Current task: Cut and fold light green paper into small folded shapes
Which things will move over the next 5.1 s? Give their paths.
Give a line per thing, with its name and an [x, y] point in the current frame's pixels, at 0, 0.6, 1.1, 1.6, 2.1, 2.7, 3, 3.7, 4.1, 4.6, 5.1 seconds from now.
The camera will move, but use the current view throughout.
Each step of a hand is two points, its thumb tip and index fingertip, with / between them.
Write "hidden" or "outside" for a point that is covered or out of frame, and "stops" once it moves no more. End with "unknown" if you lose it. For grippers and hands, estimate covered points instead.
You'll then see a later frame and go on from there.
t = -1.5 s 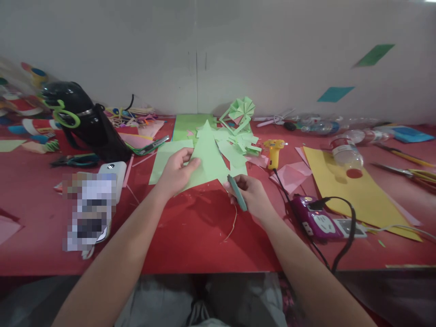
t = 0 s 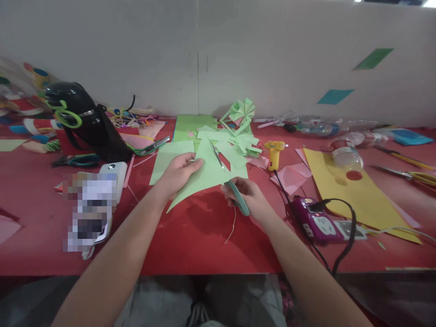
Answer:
light green paper sheet: [204, 173] [203, 180] [202, 182] [203, 183] [201, 182] [202, 183] [207, 190] [210, 194] [209, 194] [208, 191] [205, 182]
teal-handled scissors: [229, 181] [230, 184] [226, 183] [227, 183] [228, 182] [229, 184] [229, 183] [230, 184] [229, 183] [238, 169] [240, 171]
left hand: [209, 162]/[204, 163] [206, 162]/[203, 165] [205, 158]/[202, 168] [205, 158]/[199, 170] [205, 157]/[197, 169] [206, 159]/[201, 170] [213, 164]/[211, 177] [217, 169]/[214, 179] [215, 169]/[213, 179] [213, 167]/[208, 178] [205, 162]/[192, 171]
right hand: [221, 190]/[230, 190] [221, 193]/[229, 192] [221, 196]/[228, 193] [220, 195]/[229, 194] [220, 193]/[230, 192] [222, 190]/[228, 195] [223, 190]/[228, 193] [224, 193]/[227, 193] [223, 192]/[229, 193] [237, 180]/[242, 177] [246, 181]/[246, 179]

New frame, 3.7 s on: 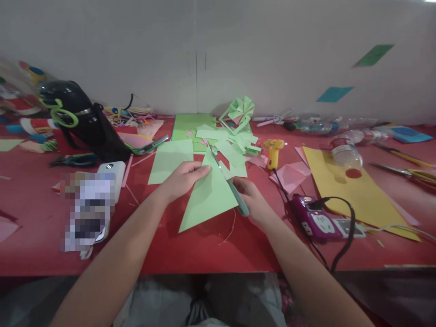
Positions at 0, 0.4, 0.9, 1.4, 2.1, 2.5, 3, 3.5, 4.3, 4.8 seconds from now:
light green paper sheet: [208, 193] [207, 193] [207, 190] [203, 181] [211, 178] [212, 166] [210, 172] [213, 194] stops
teal-handled scissors: [229, 183] [227, 182] [237, 168] [238, 170] stops
left hand: [215, 168]/[213, 178] [213, 168]/[211, 178] [211, 166]/[207, 177] [204, 161]/[190, 170] [216, 182]/[204, 153] [201, 166]/[201, 153] [205, 171]/[204, 163] [212, 173]/[211, 175] [220, 177]/[216, 167] [221, 174]/[214, 168]
right hand: [223, 192]/[226, 192] [221, 191]/[228, 192] [236, 179]/[241, 176] [245, 180]/[245, 178] [224, 175]/[228, 183] [230, 168]/[236, 179] [228, 169]/[237, 177] [229, 173]/[225, 171] [221, 174]/[224, 180] [221, 172]/[226, 183]

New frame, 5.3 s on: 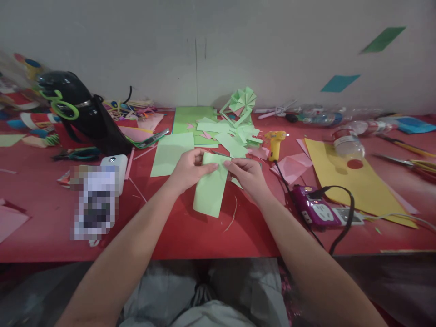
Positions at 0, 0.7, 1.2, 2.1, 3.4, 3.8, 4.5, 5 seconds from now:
light green paper sheet: [212, 184] [212, 185] [212, 184] [214, 187] [223, 165] [224, 163] [226, 160] [218, 168]
left hand: [221, 165]/[214, 159] [222, 165]/[214, 159] [212, 155]/[204, 161] [210, 152]/[203, 160] [218, 162]/[213, 167] [218, 158]/[209, 166] [212, 165]/[207, 171] [212, 164]/[209, 167]
right hand: [225, 161]/[225, 172] [227, 161]/[225, 172] [225, 161]/[229, 176] [223, 163]/[229, 178] [243, 151]/[238, 158] [244, 149]/[241, 159] [248, 148]/[245, 156] [237, 153]/[236, 161]

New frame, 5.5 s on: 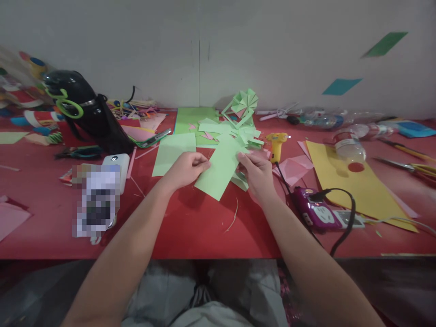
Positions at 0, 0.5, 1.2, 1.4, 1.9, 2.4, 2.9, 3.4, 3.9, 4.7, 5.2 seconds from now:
light green paper sheet: [220, 168] [219, 164] [212, 192] [210, 193] [197, 179] [202, 191] [211, 173] [213, 171] [217, 167] [214, 175] [211, 176]
left hand: [212, 163]/[209, 169] [205, 159]/[203, 165] [207, 177]/[207, 182] [207, 176]/[208, 180] [191, 165]/[190, 171] [211, 173]/[212, 176] [188, 166]/[186, 169] [205, 160]/[206, 156] [215, 169]/[212, 166] [215, 167]/[212, 155] [215, 162]/[211, 158]
right hand: [238, 154]/[236, 162] [238, 155]/[239, 165] [218, 179]/[218, 182] [219, 180]/[219, 183] [229, 165]/[228, 168] [218, 172]/[217, 178] [233, 163]/[229, 167] [234, 158]/[233, 164] [227, 164]/[231, 171] [230, 165]/[223, 160] [223, 168]/[223, 162]

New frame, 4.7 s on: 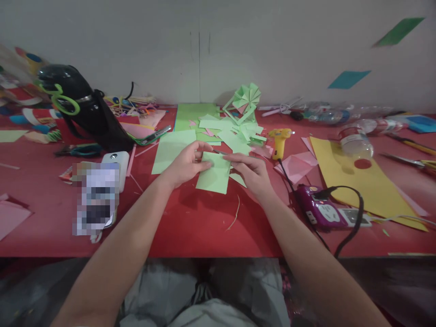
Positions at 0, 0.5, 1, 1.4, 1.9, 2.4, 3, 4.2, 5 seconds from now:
light green paper sheet: [215, 173] [212, 174] [215, 184] [216, 183] [215, 180] [220, 177] [225, 172] [219, 173] [213, 176]
left hand: [216, 164]/[212, 152] [216, 159]/[212, 154] [221, 171]/[219, 165] [222, 174]/[221, 168] [218, 171]/[217, 167] [211, 169]/[217, 163] [219, 164]/[216, 159] [217, 163]/[215, 161] [216, 170]/[215, 166]
right hand: [232, 162]/[224, 157] [224, 165]/[224, 159] [221, 165]/[222, 167] [222, 164]/[225, 169] [217, 172]/[223, 174] [221, 169]/[222, 168] [218, 175]/[222, 170] [224, 167]/[222, 164] [226, 171]/[227, 170]

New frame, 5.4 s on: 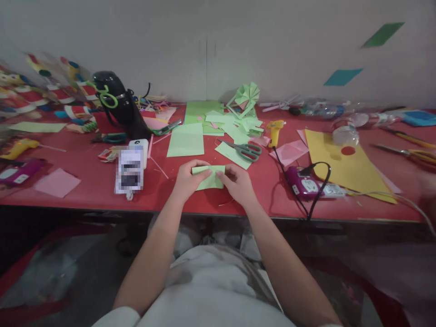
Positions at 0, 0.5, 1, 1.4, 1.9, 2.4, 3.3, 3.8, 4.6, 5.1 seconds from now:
light green paper sheet: [209, 177] [208, 184] [209, 184] [209, 188] [208, 191] [208, 171] [207, 184] [207, 181] [209, 180] [208, 177]
left hand: [211, 171]/[208, 167] [209, 176]/[207, 172] [210, 176]/[208, 173] [214, 179]/[212, 176] [214, 180]/[212, 181] [211, 153]/[206, 157] [214, 165]/[210, 168] [210, 163]/[206, 165] [209, 159]/[206, 160] [211, 161]/[208, 163]
right hand: [215, 173]/[221, 177] [213, 179]/[222, 182] [216, 176]/[221, 182] [219, 174]/[220, 180] [218, 177]/[218, 182] [216, 150]/[217, 156] [211, 169]/[218, 177] [215, 166]/[219, 173] [216, 159]/[216, 170] [210, 163]/[212, 167]

